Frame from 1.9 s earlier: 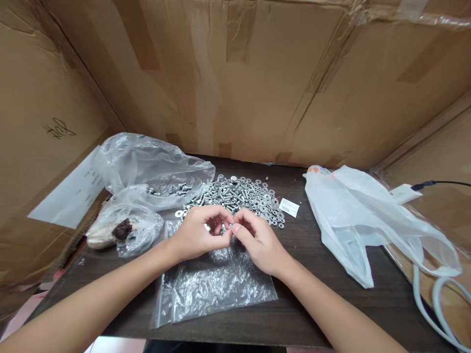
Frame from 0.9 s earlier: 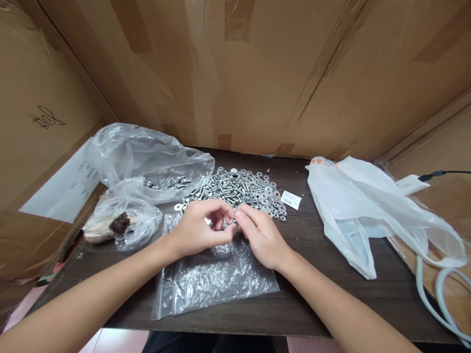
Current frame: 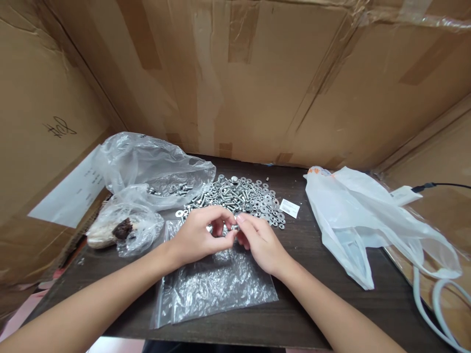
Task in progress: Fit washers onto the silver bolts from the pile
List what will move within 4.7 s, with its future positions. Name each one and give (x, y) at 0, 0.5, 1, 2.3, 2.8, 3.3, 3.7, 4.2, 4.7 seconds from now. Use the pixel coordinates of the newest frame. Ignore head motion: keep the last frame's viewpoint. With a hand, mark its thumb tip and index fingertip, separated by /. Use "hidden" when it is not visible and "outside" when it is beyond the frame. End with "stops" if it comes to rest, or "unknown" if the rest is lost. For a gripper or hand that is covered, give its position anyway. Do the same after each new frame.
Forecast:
right hand: (236, 217)/(239, 239) (237, 218)/(240, 240) (232, 222)/(234, 232) (234, 226)/(236, 230) (231, 227)/(234, 233) (232, 224)/(235, 237) (235, 216)/(236, 240) stops

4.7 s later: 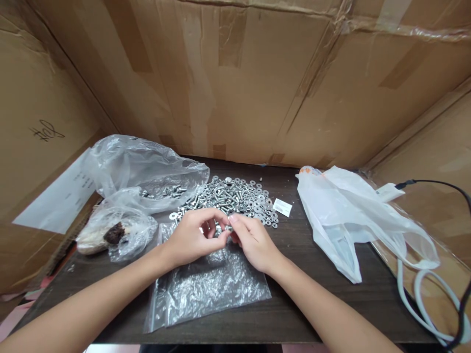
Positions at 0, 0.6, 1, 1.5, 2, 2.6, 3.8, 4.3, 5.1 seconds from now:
right hand: (229, 216)/(232, 239) (228, 219)/(231, 236) (228, 217)/(236, 243) (227, 220)/(233, 238) (227, 221)/(235, 241) (225, 225)/(229, 233) (226, 220)/(236, 245) (228, 219)/(232, 243) (226, 225)/(230, 237)

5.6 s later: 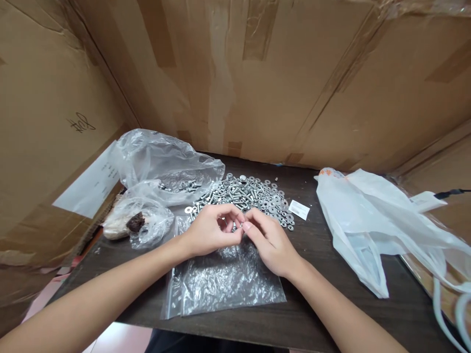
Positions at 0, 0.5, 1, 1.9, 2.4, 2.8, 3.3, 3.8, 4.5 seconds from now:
right hand: (243, 221)/(244, 232) (243, 222)/(247, 236) (245, 229)/(245, 228) (246, 214)/(252, 237) (244, 219)/(250, 241) (242, 223)/(243, 229) (244, 226)/(248, 235) (245, 219)/(247, 231) (244, 217)/(249, 244)

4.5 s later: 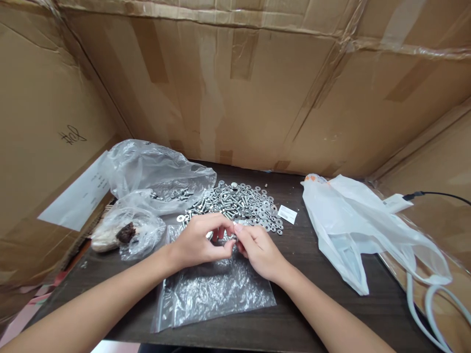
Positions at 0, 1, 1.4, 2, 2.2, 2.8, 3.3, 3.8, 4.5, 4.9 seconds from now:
right hand: (235, 224)/(240, 250) (231, 230)/(233, 239) (232, 229)/(233, 241) (234, 224)/(239, 245) (237, 222)/(237, 242) (234, 219)/(241, 249) (233, 226)/(236, 238) (234, 224)/(240, 247) (233, 229)/(234, 239) (235, 226)/(236, 241)

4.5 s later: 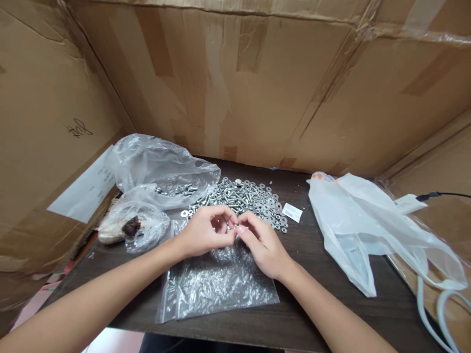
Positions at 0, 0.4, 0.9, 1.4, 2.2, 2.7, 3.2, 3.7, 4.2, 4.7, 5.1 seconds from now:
right hand: (237, 225)/(237, 235) (239, 222)/(239, 237) (237, 225)/(237, 234) (236, 224)/(241, 241) (238, 224)/(238, 234) (242, 221)/(247, 239) (238, 224)/(238, 236) (237, 225)/(240, 236) (238, 224)/(240, 238) (236, 224)/(237, 235) (237, 222)/(240, 240)

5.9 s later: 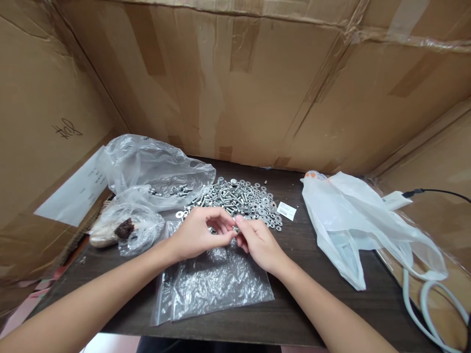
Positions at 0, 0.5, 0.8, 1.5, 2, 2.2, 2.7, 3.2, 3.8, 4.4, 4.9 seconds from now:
right hand: (235, 216)/(240, 244) (234, 218)/(238, 241) (234, 223)/(240, 240) (235, 219)/(238, 241) (234, 220)/(235, 236) (233, 222)/(236, 236) (233, 222)/(231, 230) (234, 218)/(242, 244) (233, 224)/(236, 236) (231, 226)/(234, 234) (233, 220)/(238, 243)

